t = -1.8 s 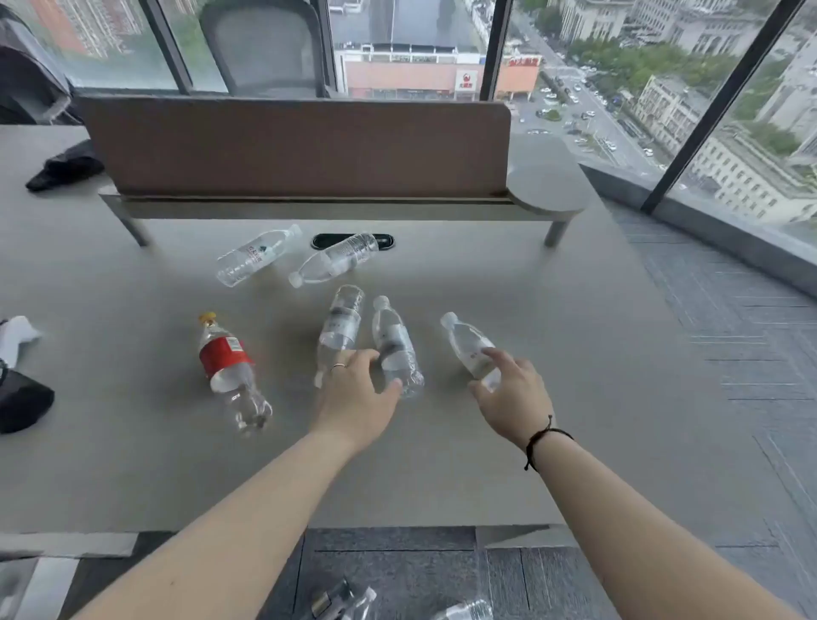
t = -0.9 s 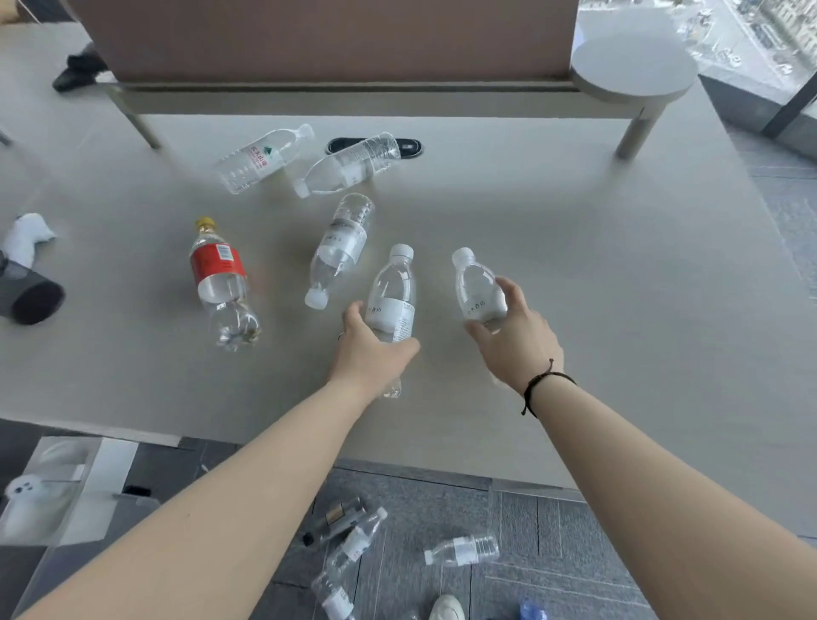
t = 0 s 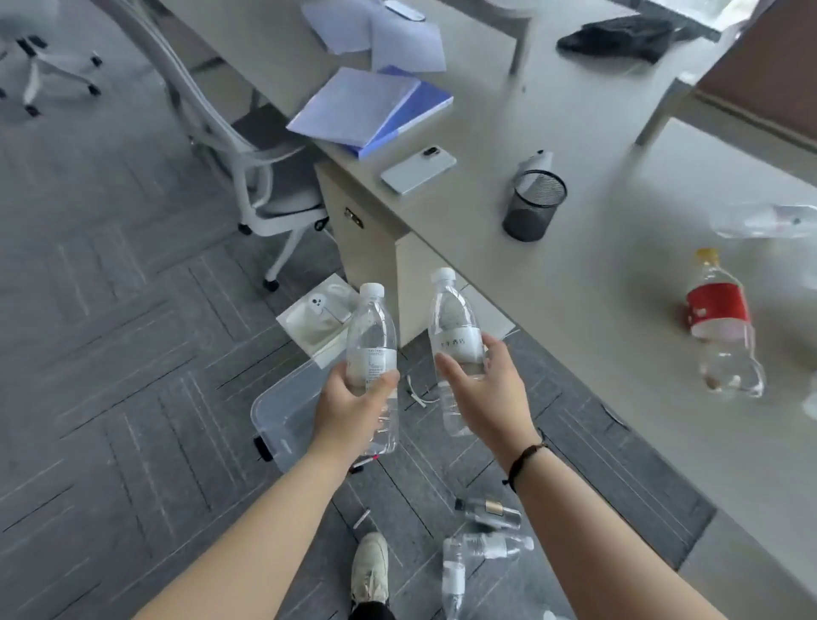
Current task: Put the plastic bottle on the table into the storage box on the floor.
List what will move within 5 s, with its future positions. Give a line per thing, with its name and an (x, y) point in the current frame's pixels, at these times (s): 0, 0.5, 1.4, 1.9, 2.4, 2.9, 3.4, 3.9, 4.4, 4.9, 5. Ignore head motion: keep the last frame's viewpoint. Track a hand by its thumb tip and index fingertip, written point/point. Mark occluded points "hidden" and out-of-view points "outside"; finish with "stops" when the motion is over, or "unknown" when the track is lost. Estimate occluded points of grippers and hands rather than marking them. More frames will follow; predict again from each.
clear bottle with white label: (457, 348) (316, 396) (316, 422) (323, 428) stops
clear bottle with white and red label: (371, 367) (251, 429) (280, 450) (309, 417) (337, 402) stops
cola bottle with red label and yellow cap: (723, 325) (723, 325) (723, 325) (723, 325) (723, 325) (723, 325) (723, 325) (731, 323) (740, 330) (536, 305) (459, 314)
clear bottle with white label: outside outside outside outside outside outside outside outside outside (595, 338) (514, 340)
left hand: (399, 370)/(379, 365) (241, 413)/(233, 418) (269, 428)/(263, 431) (282, 401)/(266, 411) (288, 393)/(291, 393) (410, 292)/(411, 285) (815, 339)/(780, 324) (770, 338)/(717, 283) (768, 350)/(731, 291) (552, 329)/(514, 278) (479, 336)/(439, 292)
right hand: (441, 353)/(469, 333) (287, 401)/(308, 387) (306, 397)/(327, 394) (345, 409)/(361, 416) (341, 389)/(357, 393) (450, 300)/(462, 299) outside outside outside (588, 349)/(614, 302) (508, 352)/(528, 307)

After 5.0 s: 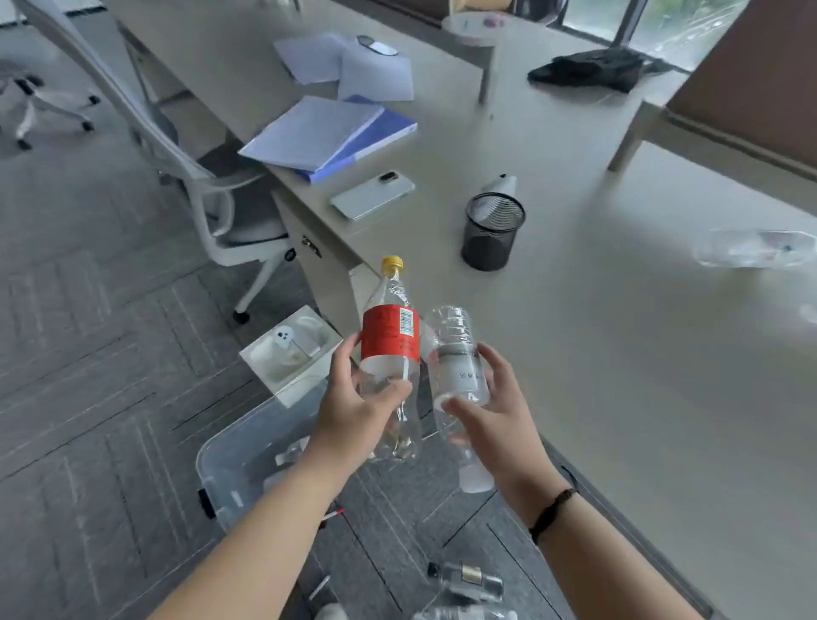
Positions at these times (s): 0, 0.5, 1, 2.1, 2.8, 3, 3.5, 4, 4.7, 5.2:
cola bottle with red label and yellow cap: (391, 358) (205, 499) (201, 517) (280, 470) stops
clear bottle with white label: (460, 390) (267, 474) (202, 446) hidden hidden hidden hidden hidden hidden hidden
clear bottle with white and red label: (756, 249) (756, 249) (756, 249) (756, 249) (756, 249) (756, 249) (760, 247) (753, 274) (571, 302) (260, 382)
clear bottle with white label: outside outside outside outside outside outside outside (807, 342) (618, 338) (335, 402)
left hand: (410, 386)/(369, 331) (177, 491)/(147, 473) (160, 499)/(132, 485) (231, 412)/(227, 401) (634, 302)/(625, 289) (755, 295)/(738, 275) (776, 270)/(772, 234) (788, 295)/(775, 264) (639, 333)/(631, 326) (195, 378)/(214, 372)
right hand: (448, 406)/(473, 349) (243, 470)/(281, 446) (208, 466)/(254, 444) (280, 449)/(311, 427) (762, 347)/(781, 334) outside outside outside (656, 357)/(665, 315) (236, 390)/(246, 385)

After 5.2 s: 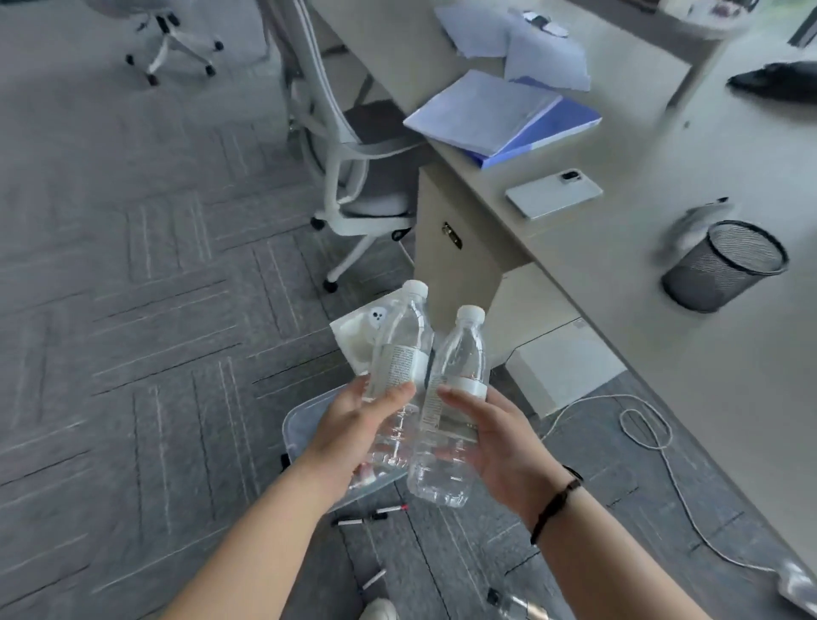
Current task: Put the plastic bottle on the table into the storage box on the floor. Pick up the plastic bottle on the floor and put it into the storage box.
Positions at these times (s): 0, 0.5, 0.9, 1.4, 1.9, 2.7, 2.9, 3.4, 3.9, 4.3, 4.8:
clear bottle with white and red label: (397, 373) (287, 458) (303, 464) (341, 453) (375, 429) stops
clear bottle with white label: (452, 407) (397, 442) (406, 424) stops
clear bottle with white and red label: hidden hidden hidden hidden outside outside outside outside outside outside (301, 484)
clear bottle with white label: hidden hidden hidden hidden hidden outside outside outside outside outside (369, 508)
left hand: (415, 381)/(407, 369) (270, 453)/(272, 451) (289, 447)/(286, 450) (322, 427)/(299, 439) (348, 446)/(345, 445) (463, 499)/(466, 503) (515, 588)/(519, 593) outside outside (489, 607)/(476, 613) (317, 461)/(309, 461)
right hand: (436, 398)/(433, 390) (353, 425)/(366, 436) (357, 470)/(368, 474) (400, 480)/(412, 478) (423, 490)/(423, 493) (516, 531)/(513, 532) outside outside outside outside (374, 466)/(388, 469)

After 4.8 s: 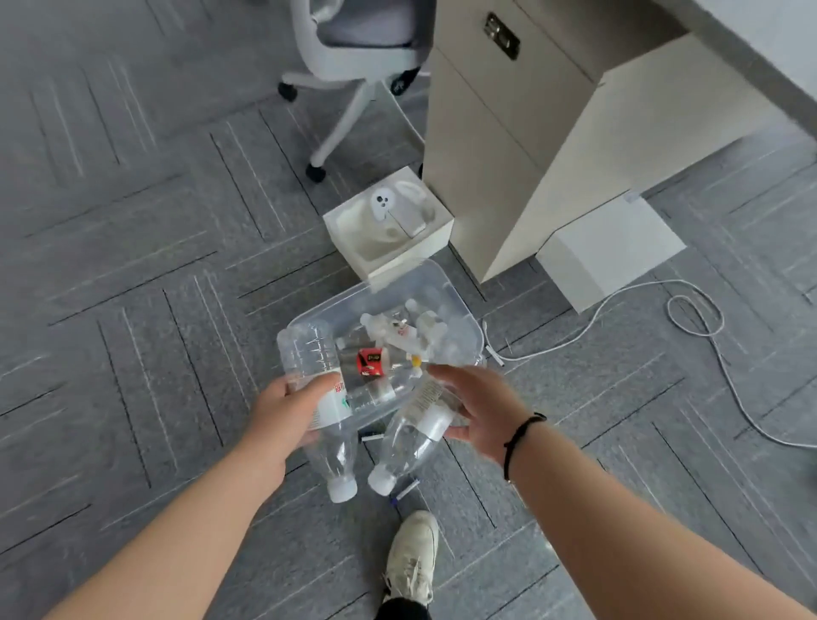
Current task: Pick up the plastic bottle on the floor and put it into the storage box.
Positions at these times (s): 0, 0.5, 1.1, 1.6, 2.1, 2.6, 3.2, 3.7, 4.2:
clear bottle with white and red label: (322, 407) (294, 416) (351, 325) (340, 345) (331, 361) stops
clear bottle with white label: (419, 428) (336, 345) hidden hidden hidden hidden hidden hidden hidden
dark bottle with tan label and black cap: (561, 504) (561, 504) (561, 504) (561, 504) (561, 504) (561, 504) (574, 507) (615, 543) (503, 442)
clear bottle with white and red label: (573, 547) (573, 547) (573, 547) (573, 547) (573, 547) (573, 547) (571, 541) (661, 587) (565, 467)
left hand: (339, 375)/(328, 376) (284, 378)/(277, 385) (358, 291)/(338, 319) (378, 320)/(365, 328) (512, 386)/(514, 391) (667, 565)/(654, 558) (579, 536)/(578, 512) (656, 580)/(625, 558) (541, 474)/(509, 460)
right hand: (420, 375)/(434, 378) (367, 341)/(381, 345) (448, 366)/(451, 368) (476, 375)/(480, 378) (593, 444)/(589, 446) outside (594, 530)/(586, 545) (689, 554)/(655, 558) (556, 427)/(547, 437)

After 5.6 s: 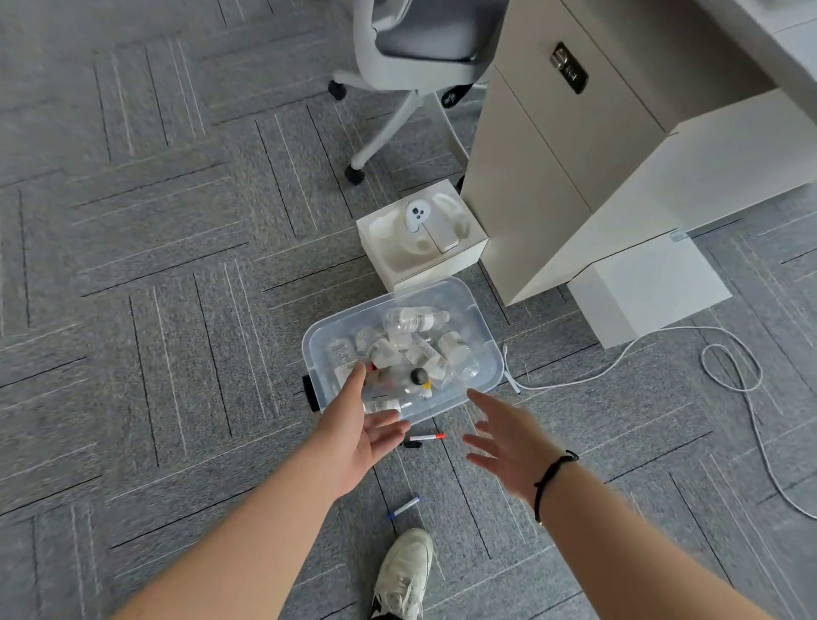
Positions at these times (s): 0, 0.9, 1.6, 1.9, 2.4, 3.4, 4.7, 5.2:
dark bottle with tan label and black cap: (401, 381) (447, 348) stops
clear bottle with white label: outside outside outside outside outside (662, 563) (312, 507) (356, 443)
blue bottle with blue cap: outside outside outside outside outside outside (371, 375) (371, 375)
left hand: (364, 365)/(382, 388) (719, 571)/(710, 578) outside outside outside outside (318, 539)/(306, 536) (371, 446)/(353, 448)
right hand: (464, 397)/(473, 405) outside outside outside outside outside (363, 379)/(403, 369) (439, 415)/(462, 405)

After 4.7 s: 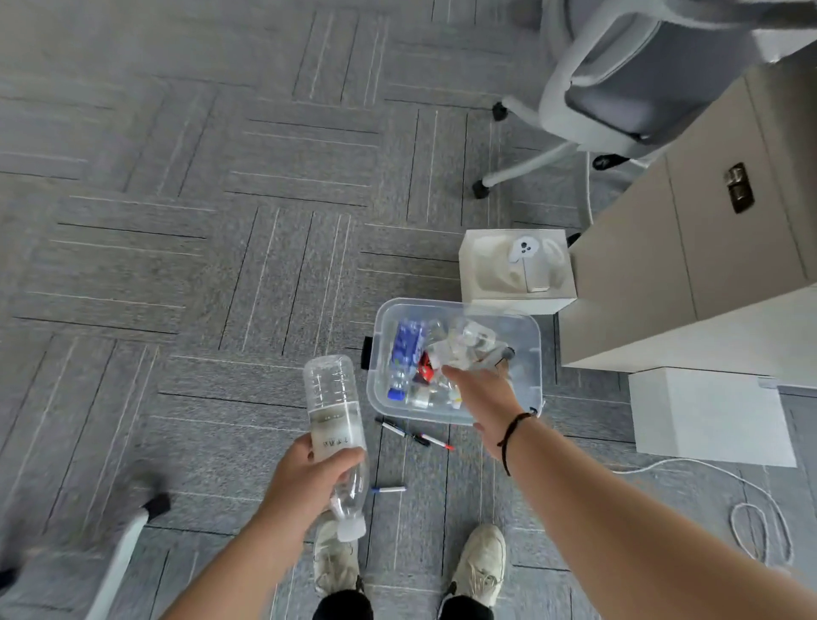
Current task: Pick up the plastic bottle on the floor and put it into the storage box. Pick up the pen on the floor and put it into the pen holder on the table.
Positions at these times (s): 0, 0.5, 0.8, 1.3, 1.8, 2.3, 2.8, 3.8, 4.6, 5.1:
clear bottle with white label: (337, 441) (388, 411) (411, 384) (424, 364) (435, 368) stops
white pen with red cap: (438, 442) (438, 442) (438, 442) (438, 442) (438, 442) (438, 442) (426, 435) (409, 443) (367, 447) (364, 451)
white pen with black cap: (391, 427) (391, 427) (391, 427) (391, 427) (391, 427) (391, 427) (391, 427) (391, 427) (387, 417) (354, 432)
black pen: (415, 437) (415, 437) (415, 437) (415, 437) (415, 437) (415, 437) (415, 437) (415, 437) (415, 437) (395, 430)
left hand: (363, 457)/(353, 450) (428, 412)/(411, 407) (457, 379)/(438, 378) (435, 371)/(433, 383) (420, 379)/(418, 383) (396, 445)/(393, 442) (387, 479)/(390, 475) (405, 438)/(406, 433) (376, 422)/(377, 429) (363, 431)/(368, 430)
right hand: (443, 359)/(469, 368) (486, 419)/(503, 423) (500, 419)/(517, 422) (509, 419)/(533, 417) (489, 415)/(506, 413) (430, 447)/(439, 430) (437, 440)/(426, 433) (404, 434)/(402, 430) (391, 427)/(392, 427) (402, 440)/(399, 436)

